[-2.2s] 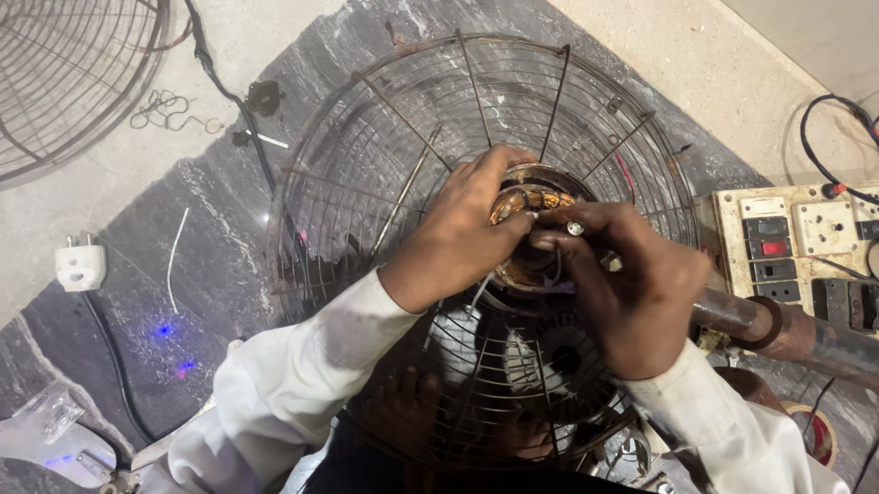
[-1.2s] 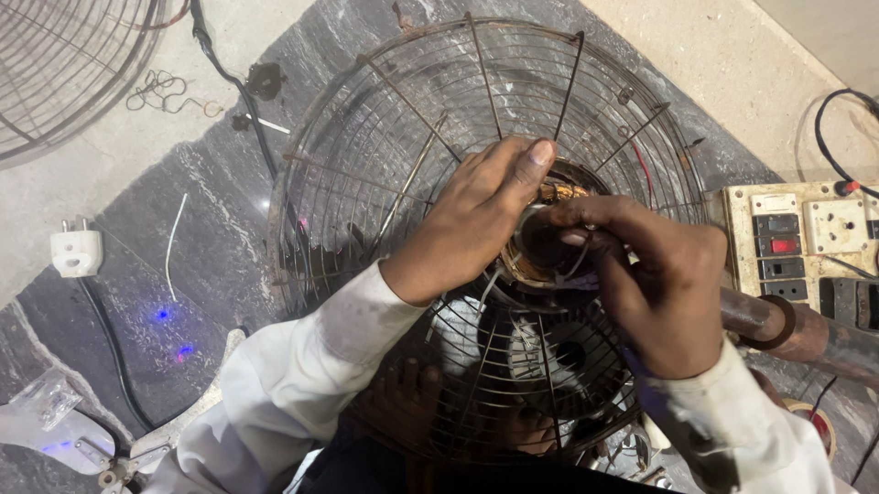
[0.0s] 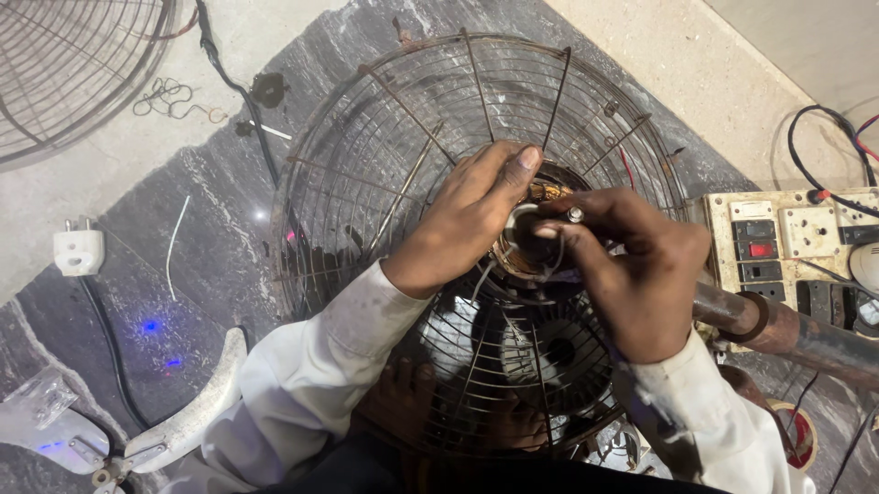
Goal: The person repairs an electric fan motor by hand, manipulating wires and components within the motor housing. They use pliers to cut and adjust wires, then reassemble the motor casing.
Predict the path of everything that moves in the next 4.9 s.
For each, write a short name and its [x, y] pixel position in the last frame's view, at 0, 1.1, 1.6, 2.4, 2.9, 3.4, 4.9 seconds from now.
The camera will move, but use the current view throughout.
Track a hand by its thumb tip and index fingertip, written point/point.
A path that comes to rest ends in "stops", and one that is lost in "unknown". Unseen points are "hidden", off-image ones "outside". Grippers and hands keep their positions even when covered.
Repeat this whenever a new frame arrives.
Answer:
short white sleeved wire: [485, 279] [484, 277] [488, 278] [487, 267] [486, 274] [489, 269] [470, 266]
left hand: [532, 149]/[528, 175] [526, 147]/[532, 159] [528, 154]/[533, 165] [512, 144]/[528, 144] [478, 182]/[495, 140] [480, 279]/[474, 267] [454, 272]/[458, 301]
right hand: [566, 218]/[566, 199] [576, 226]/[561, 198] [579, 229]/[560, 199] [582, 223]/[567, 198] [579, 224]/[569, 198] [515, 342]/[511, 297] [490, 291]/[515, 269]

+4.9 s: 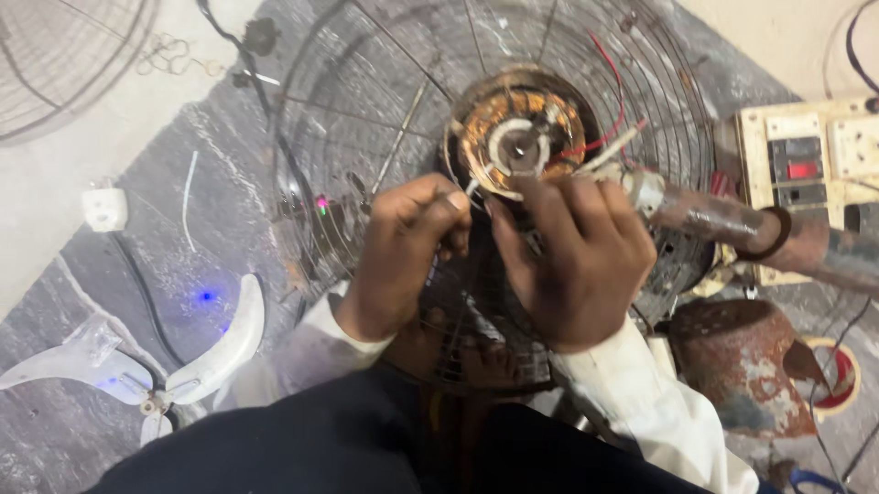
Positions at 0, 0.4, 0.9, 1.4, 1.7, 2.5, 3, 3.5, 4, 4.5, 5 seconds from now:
left hand: [457, 195]/[465, 226] [456, 181]/[464, 205] [458, 185]/[463, 209] [457, 184]/[462, 213] [460, 186]/[466, 210] [460, 161]/[459, 162] [453, 168]/[465, 179] [455, 167]/[466, 178] stops
right hand: [494, 210]/[517, 181] [481, 183]/[506, 158] [483, 172]/[496, 130] [487, 176]/[508, 141] [489, 181]/[507, 142] [487, 180]/[497, 138] [479, 186]/[502, 142] [477, 181]/[503, 143] [471, 179]/[499, 143] [474, 181]/[503, 151] [478, 175]/[505, 136]

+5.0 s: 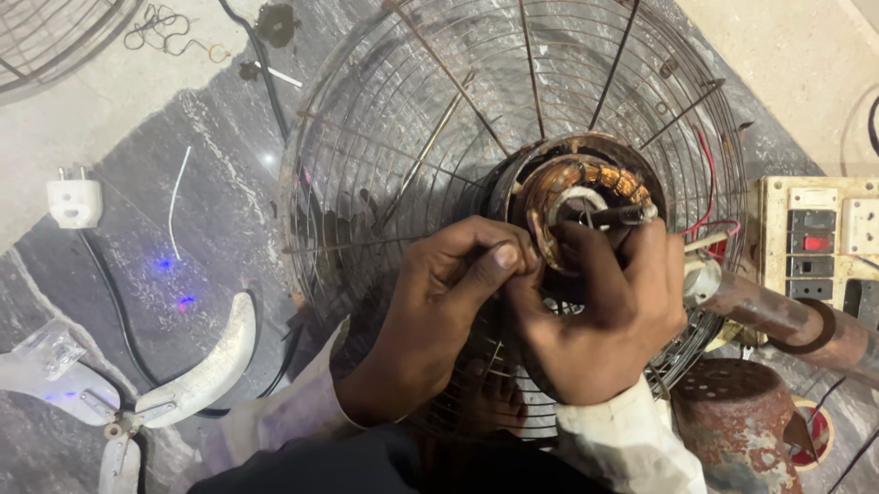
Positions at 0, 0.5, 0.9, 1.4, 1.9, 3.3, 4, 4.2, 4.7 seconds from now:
metal motor rotor shaft: [618, 215] [618, 215] [618, 215] [618, 215] [618, 215] [618, 215] [618, 215] [618, 215] [593, 208]
left hand: [510, 252]/[525, 260] [509, 302]/[509, 260] [461, 362]/[467, 312] [119, 480]/[106, 411] [313, 350]/[312, 274] [519, 256]/[550, 199] [548, 253]/[576, 204] [557, 251]/[593, 214] [570, 264]/[585, 227]
right hand: [527, 255]/[566, 224] [591, 391]/[612, 350] [526, 414]/[537, 380] [546, 395]/[553, 375] outside [526, 456]/[577, 355] outside/[576, 417] outside/[574, 443] outside/[533, 440]

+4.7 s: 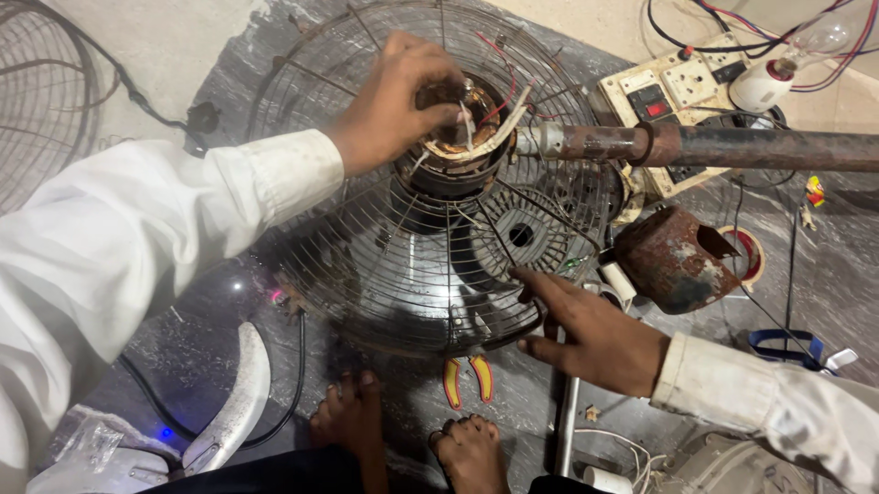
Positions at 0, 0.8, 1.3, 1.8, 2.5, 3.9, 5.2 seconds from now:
left hand: [458, 119]/[454, 93] [442, 125]/[447, 115] [468, 126]/[461, 56] [440, 107]/[471, 67] [448, 59]/[466, 72] [441, 60]/[431, 83] [451, 60]/[418, 99]
right hand: [517, 347]/[511, 262] [521, 425]/[491, 363] [491, 77]/[465, 60] [471, 93]/[461, 67] [458, 92]/[459, 71] [459, 95]/[442, 70] [447, 69]/[483, 84]

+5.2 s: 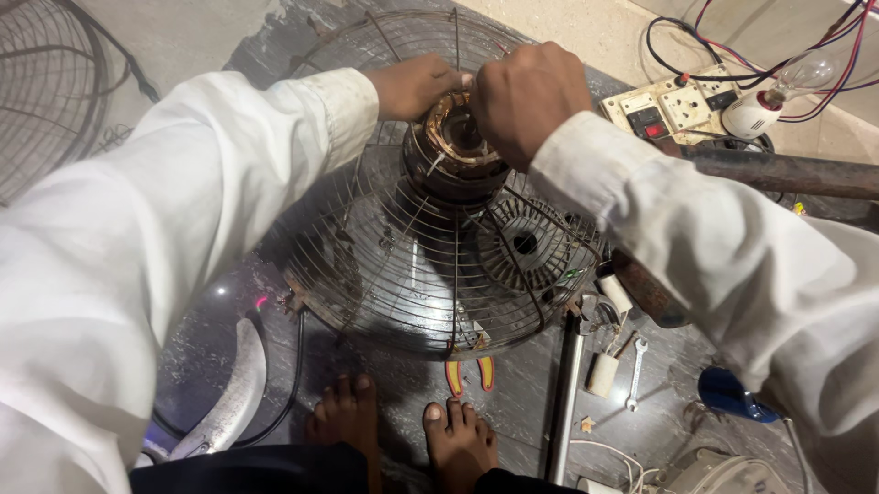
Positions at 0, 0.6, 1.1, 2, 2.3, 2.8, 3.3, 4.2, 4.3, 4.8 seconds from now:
left hand: [469, 76]/[435, 111] [465, 80]/[450, 101] [463, 77]/[444, 108] [467, 76]/[448, 108] [467, 75]/[445, 107] [463, 78]/[462, 93] [454, 73]/[455, 100] [473, 80]/[456, 111] [469, 74]/[474, 92] [471, 79]/[449, 111]
right hand: [470, 82]/[503, 97] [473, 104]/[480, 73] [467, 79]/[500, 94] [473, 96]/[482, 86] [465, 81]/[494, 86] [478, 93]/[464, 87] [477, 99]/[473, 77] [486, 87]/[508, 91] [479, 83]/[505, 91] [479, 99]/[486, 83]

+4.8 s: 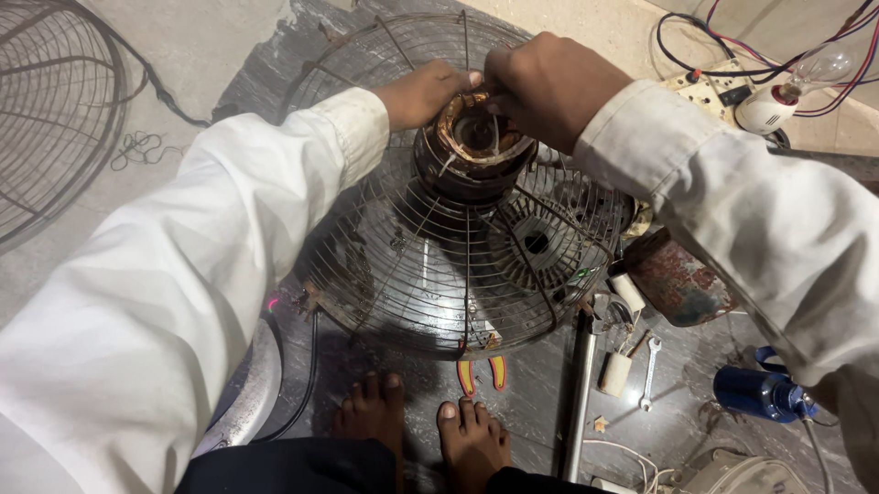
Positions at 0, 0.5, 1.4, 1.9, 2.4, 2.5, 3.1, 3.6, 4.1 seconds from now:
black round motor end cover: [599, 209] [596, 212] [593, 214] [623, 251] [619, 253] [618, 254] [614, 254] [641, 278] [607, 322]
left hand: [478, 77]/[457, 109] [470, 70]/[464, 74] [472, 83]/[461, 90] [473, 79]/[464, 96] [473, 80]/[463, 89] [473, 83]/[464, 91] [476, 81]/[468, 98] [477, 77]/[463, 92] [473, 78]/[463, 103]
right hand: [489, 98]/[495, 82] [481, 78]/[513, 83] [613, 226]/[616, 220] [644, 251]/[642, 218] [638, 232]/[636, 233] [635, 234]/[632, 239] [642, 257]/[631, 233] [669, 262]/[653, 256] [627, 346]/[630, 324]

